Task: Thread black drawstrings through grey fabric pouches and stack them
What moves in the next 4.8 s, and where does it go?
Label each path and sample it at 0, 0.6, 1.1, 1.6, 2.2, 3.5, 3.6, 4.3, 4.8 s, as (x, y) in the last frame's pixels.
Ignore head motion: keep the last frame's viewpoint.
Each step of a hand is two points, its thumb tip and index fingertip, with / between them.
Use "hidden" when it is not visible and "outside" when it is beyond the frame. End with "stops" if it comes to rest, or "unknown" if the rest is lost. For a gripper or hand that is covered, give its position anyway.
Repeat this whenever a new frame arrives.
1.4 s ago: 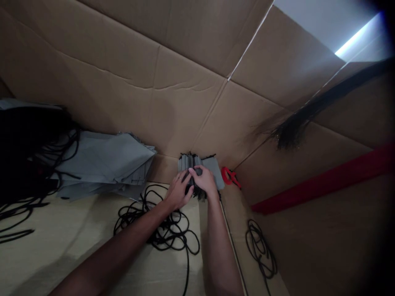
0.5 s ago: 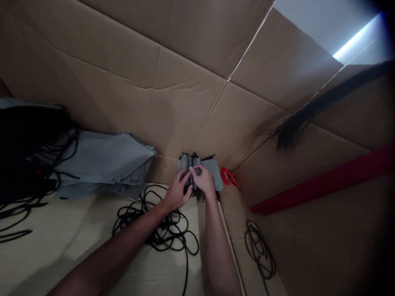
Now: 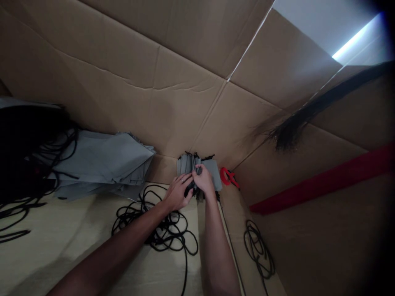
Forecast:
stack of grey pouches with drawstrings: (192, 168) (192, 168) (196, 173) (196, 173) (197, 174) (200, 171) stops
grey fabric pouch with white lettering: hidden hidden hidden hidden hidden (112, 157) (112, 157) (116, 162) (116, 166)
long black drawstring: (160, 224) (160, 224) (160, 224) (160, 224) (160, 224) (160, 224) (152, 221) (150, 225) (145, 223)
left hand: (191, 189)/(196, 177) (190, 185)/(190, 172) (194, 188)/(192, 170) (195, 190)/(192, 174) (195, 180)/(196, 175) (121, 190)/(134, 169) (124, 183)/(131, 169) (121, 173)/(124, 166) (116, 175)/(119, 171)
right hand: (191, 168)/(195, 165) (189, 167)/(191, 160) (204, 193)/(210, 168) (202, 182)/(205, 172) (201, 182)/(204, 174) (146, 202)/(150, 195) (135, 204)/(139, 196) (127, 221)/(125, 214) (135, 191)/(130, 199)

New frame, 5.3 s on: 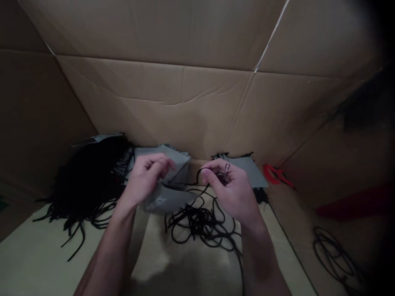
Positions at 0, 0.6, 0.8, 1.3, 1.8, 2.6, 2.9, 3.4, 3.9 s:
grey fabric pouch with white lettering: (165, 197) (195, 241) (186, 236) (176, 254) (185, 253) (187, 253) (184, 248) (194, 234) (200, 225)
long black drawstring: (201, 220) (223, 233) (218, 231) (207, 219) (207, 220) (205, 222) (205, 221) (206, 221) (205, 208)
metal threading needle: (226, 169) (211, 191) (204, 196) (220, 169) (207, 177) (201, 176) (203, 177) (205, 186) (203, 180)
left hand: (168, 162)/(173, 173) (198, 163)/(193, 172) (184, 155)/(182, 165) (200, 173)/(201, 181) (204, 181)/(205, 192) (200, 177)/(200, 192) (196, 177)/(201, 180) (204, 188)/(212, 181) (200, 173)/(201, 174)
right hand: (203, 170)/(202, 173) (195, 191)/(199, 203) (200, 198)/(204, 206) (224, 177)/(209, 178) (221, 179)/(201, 172) (214, 179)/(196, 173) (209, 179)/(197, 178) (208, 184)/(199, 193) (197, 185)/(193, 175)

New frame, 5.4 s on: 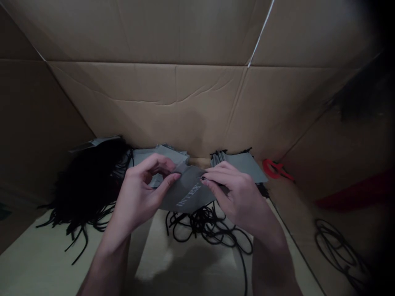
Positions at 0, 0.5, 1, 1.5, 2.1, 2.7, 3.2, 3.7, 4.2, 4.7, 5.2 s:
grey fabric pouch with white lettering: (187, 190) (188, 191) (187, 188) (184, 191) (184, 170) (184, 170) (184, 169) (182, 169) (178, 163) stops
metal threading needle: (203, 177) (204, 177) (201, 178) (191, 185) (201, 180) (199, 180) stops
left hand: (178, 174)/(175, 170) (181, 175)/(175, 172) (180, 173)/(179, 175) (176, 166)/(177, 166) (182, 172)/(186, 173) (187, 177)/(194, 179) (187, 178)/(194, 180) (188, 179)/(196, 181) stops
right hand: (205, 178)/(198, 187) (206, 177)/(200, 187) (204, 178)/(196, 188) (197, 185)/(189, 196) (213, 180)/(200, 189) (212, 182)/(202, 196) (211, 183)/(202, 196) (212, 182)/(201, 194) (209, 186)/(203, 198) stops

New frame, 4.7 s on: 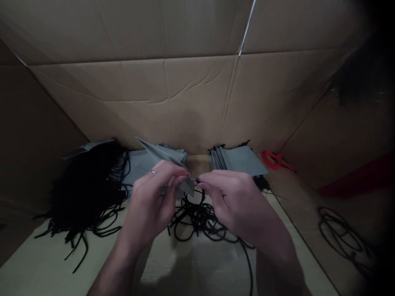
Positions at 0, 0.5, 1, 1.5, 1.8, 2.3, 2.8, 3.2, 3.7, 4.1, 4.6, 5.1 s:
grey fabric pouch with white lettering: (169, 162) (170, 163) (170, 163) (170, 163) (170, 163) (184, 189) (176, 211) (173, 203) (159, 198) (158, 196) (203, 190) (195, 193)
long black drawstring: (197, 218) (198, 218) (198, 218) (198, 218) (198, 218) (199, 221) (204, 224) (203, 223) (204, 223) (204, 223) (216, 229) (203, 225)
metal threading needle: (193, 179) (193, 180) (194, 179) (194, 180) (193, 179) (191, 177) (186, 181) hidden hidden hidden (202, 149) (190, 170)
right hand: (205, 182)/(199, 196) (206, 182)/(200, 196) (206, 181)/(200, 195) (207, 182)/(200, 196) (206, 182)/(200, 197) (205, 180)/(195, 190) (190, 181)/(183, 180) (188, 181)/(186, 190) (200, 181)/(192, 189) (195, 181)/(188, 191) (205, 161)/(202, 152) (194, 167)/(193, 172)

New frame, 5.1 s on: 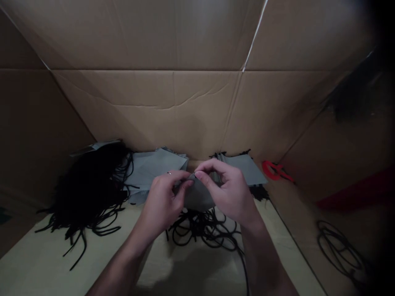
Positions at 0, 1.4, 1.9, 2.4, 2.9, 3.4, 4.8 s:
grey fabric pouch with white lettering: (196, 196) (187, 218) (217, 227) (175, 152) (144, 131) (128, 126) (136, 135)
long black drawstring: (204, 227) (217, 232) (178, 230) (198, 226) (201, 222) (209, 222) (206, 225)
metal threading needle: (194, 173) (194, 187) (194, 178) (112, 140) (83, 141) (73, 147) (74, 144)
left hand: (191, 181)/(196, 183) (188, 189)/(192, 200) (194, 184)/(200, 182) (136, 148)/(135, 156) (106, 148)/(105, 151) (102, 152)/(94, 155) (106, 152)/(97, 154)
right hand: (197, 171)/(196, 176) (201, 180)/(201, 189) (189, 178)/(192, 182) (180, 193)/(180, 185) (209, 197)/(205, 196) (217, 186)/(220, 187) (189, 183)/(187, 173)

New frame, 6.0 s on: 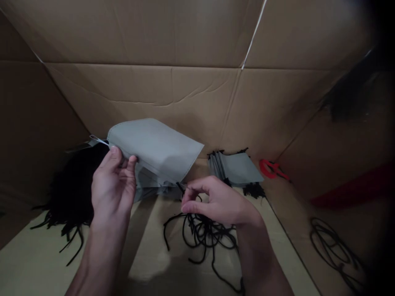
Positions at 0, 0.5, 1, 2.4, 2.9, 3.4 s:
grey fabric pouch with white lettering: (156, 148) (148, 145) (137, 141) (169, 245) (166, 222) (174, 208)
long black drawstring: (205, 230) (202, 225) (208, 225) (215, 220) (215, 224) (214, 228)
metal threading needle: (100, 141) (90, 137) (75, 132) (185, 209) (170, 188) (171, 173)
right hand: (180, 208)/(185, 209) (197, 196)/(197, 198) (169, 218)/(172, 212) (326, 142)/(325, 143) unknown

